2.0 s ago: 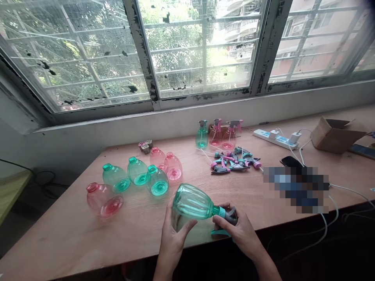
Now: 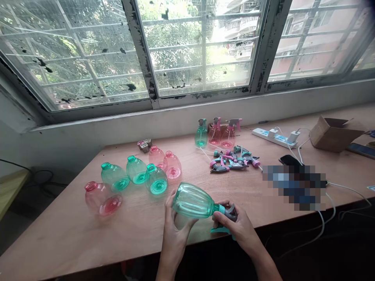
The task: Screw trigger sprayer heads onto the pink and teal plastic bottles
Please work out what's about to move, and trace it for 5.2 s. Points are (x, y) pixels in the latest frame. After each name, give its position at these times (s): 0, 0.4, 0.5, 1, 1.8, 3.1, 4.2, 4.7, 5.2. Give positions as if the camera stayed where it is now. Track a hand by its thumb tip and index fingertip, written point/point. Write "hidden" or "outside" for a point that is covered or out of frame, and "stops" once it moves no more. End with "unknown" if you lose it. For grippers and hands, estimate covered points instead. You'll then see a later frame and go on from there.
teal plastic bottle: (194, 201) (195, 200) (194, 200) (193, 202) (195, 201) (192, 202) (185, 230) outside (209, 256)
teal and gray trigger sprayer head: (227, 214) (228, 213) (227, 214) (227, 215) (228, 214) (225, 216) (232, 260) outside outside
left hand: (196, 215)/(176, 191) (195, 214)/(177, 191) (196, 215)/(179, 193) (193, 213)/(179, 194) (194, 215)/(180, 194) (191, 212)/(177, 195) (169, 220)/(169, 218) outside/(167, 249) (217, 271)/(189, 215)
right hand: (215, 212)/(215, 209) (216, 211)/(216, 207) (215, 212)/(215, 209) (215, 213)/(216, 210) (215, 212)/(216, 209) (213, 215)/(214, 209) (210, 251)/(210, 228) (230, 233)/(214, 242) (248, 211)/(233, 209)

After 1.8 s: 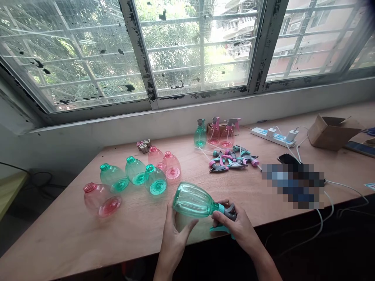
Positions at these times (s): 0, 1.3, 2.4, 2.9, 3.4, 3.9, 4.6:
teal plastic bottle: (194, 201) (192, 202) (184, 242) hidden (211, 280) (206, 176) (189, 137)
teal and gray trigger sprayer head: (226, 213) (224, 215) (231, 260) outside outside (207, 156) (189, 124)
left hand: (194, 215)/(179, 194) (191, 212)/(176, 195) (168, 220)/(169, 219) outside/(166, 249) (217, 270)/(188, 215) (209, 177)/(196, 169) (190, 142)/(184, 139)
right hand: (214, 212)/(215, 209) (212, 215)/(214, 209) (209, 251)/(209, 228) (229, 232)/(213, 241) (247, 210)/(232, 209) (278, 191)/(277, 180) (248, 198)/(250, 187)

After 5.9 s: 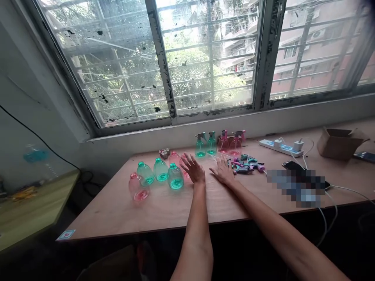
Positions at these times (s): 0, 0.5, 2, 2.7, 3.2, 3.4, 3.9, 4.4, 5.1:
pink plastic bottle: (186, 168) (193, 163) (197, 156) (198, 159) (198, 166) (199, 186) (196, 193) (192, 194) (200, 190)
pink and gray trigger sprayer head: hidden hidden hidden hidden (223, 175) (234, 190) (247, 193) (247, 200) (226, 193)
left hand: (198, 165)/(191, 154) (196, 161)/(190, 157) (200, 161)/(195, 157) (201, 162)/(195, 158) (207, 172)/(192, 167) (209, 184)/(193, 182) (188, 189)/(185, 186) (176, 190)/(181, 185) (188, 185)/(182, 180)
right hand: (211, 168)/(217, 158) (214, 166)/(216, 159) (211, 164)/(211, 159) (209, 166)/(213, 164) (221, 178)/(221, 169) (225, 189)/(232, 179) (248, 184)/(241, 187) (244, 190)/(238, 194) (223, 186)/(218, 185)

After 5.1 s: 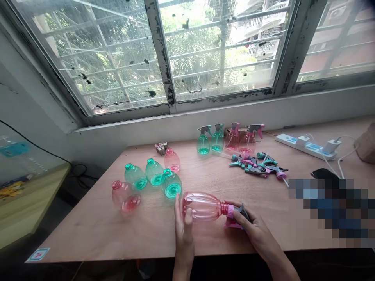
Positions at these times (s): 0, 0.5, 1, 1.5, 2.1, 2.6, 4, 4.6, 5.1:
pink plastic bottle: (202, 207) (205, 205) (208, 205) (206, 201) (201, 201) (199, 199) (200, 198) (201, 199) (204, 196)
pink and gray trigger sprayer head: (237, 215) (240, 212) (244, 212) (241, 212) (234, 211) (231, 205) (231, 212) (233, 210) (236, 206)
left hand: (186, 206)/(179, 192) (205, 212)/(188, 193) (212, 219)/(190, 193) (206, 215)/(187, 194) (200, 210)/(185, 195) (200, 208)/(185, 197) (199, 210)/(187, 192) (195, 206)/(187, 192) (200, 209)/(189, 191)
right hand: (234, 209)/(225, 202) (230, 211)/(228, 204) (233, 208)/(232, 204) (230, 210)/(228, 206) (224, 208)/(222, 205) (220, 206)/(219, 203) (217, 212)/(218, 209) (223, 208)/(222, 208) (225, 203)/(225, 204)

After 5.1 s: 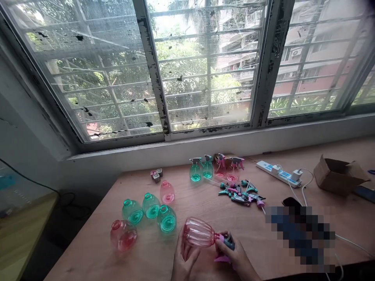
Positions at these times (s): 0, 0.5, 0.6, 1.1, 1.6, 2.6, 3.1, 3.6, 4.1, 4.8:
pink plastic bottle: (199, 233) (197, 234) (196, 235) (197, 233) (199, 232) (198, 246) (198, 243) (197, 245) stops
pink and gray trigger sprayer head: (226, 242) (223, 245) (222, 247) (223, 245) (225, 244) (226, 248) (226, 248) (226, 250) (226, 255) (225, 250)
left hand: (196, 247)/(186, 226) (196, 247)/(184, 225) (194, 244)/(183, 227) (196, 244)/(186, 226) (194, 242)/(186, 225) (195, 269)/(185, 227) (192, 258)/(184, 226) (195, 264)/(186, 227) (197, 266)/(188, 230) (193, 267)/(185, 229)
right hand: (217, 240)/(218, 239) (214, 244)/(215, 243) (212, 248)/(214, 246) (215, 244)/(216, 242) (216, 245)/(218, 241) (217, 251)/(218, 247) (218, 249)/(219, 246) (217, 251)/(218, 246) (217, 255)/(218, 255) (216, 250)/(218, 250)

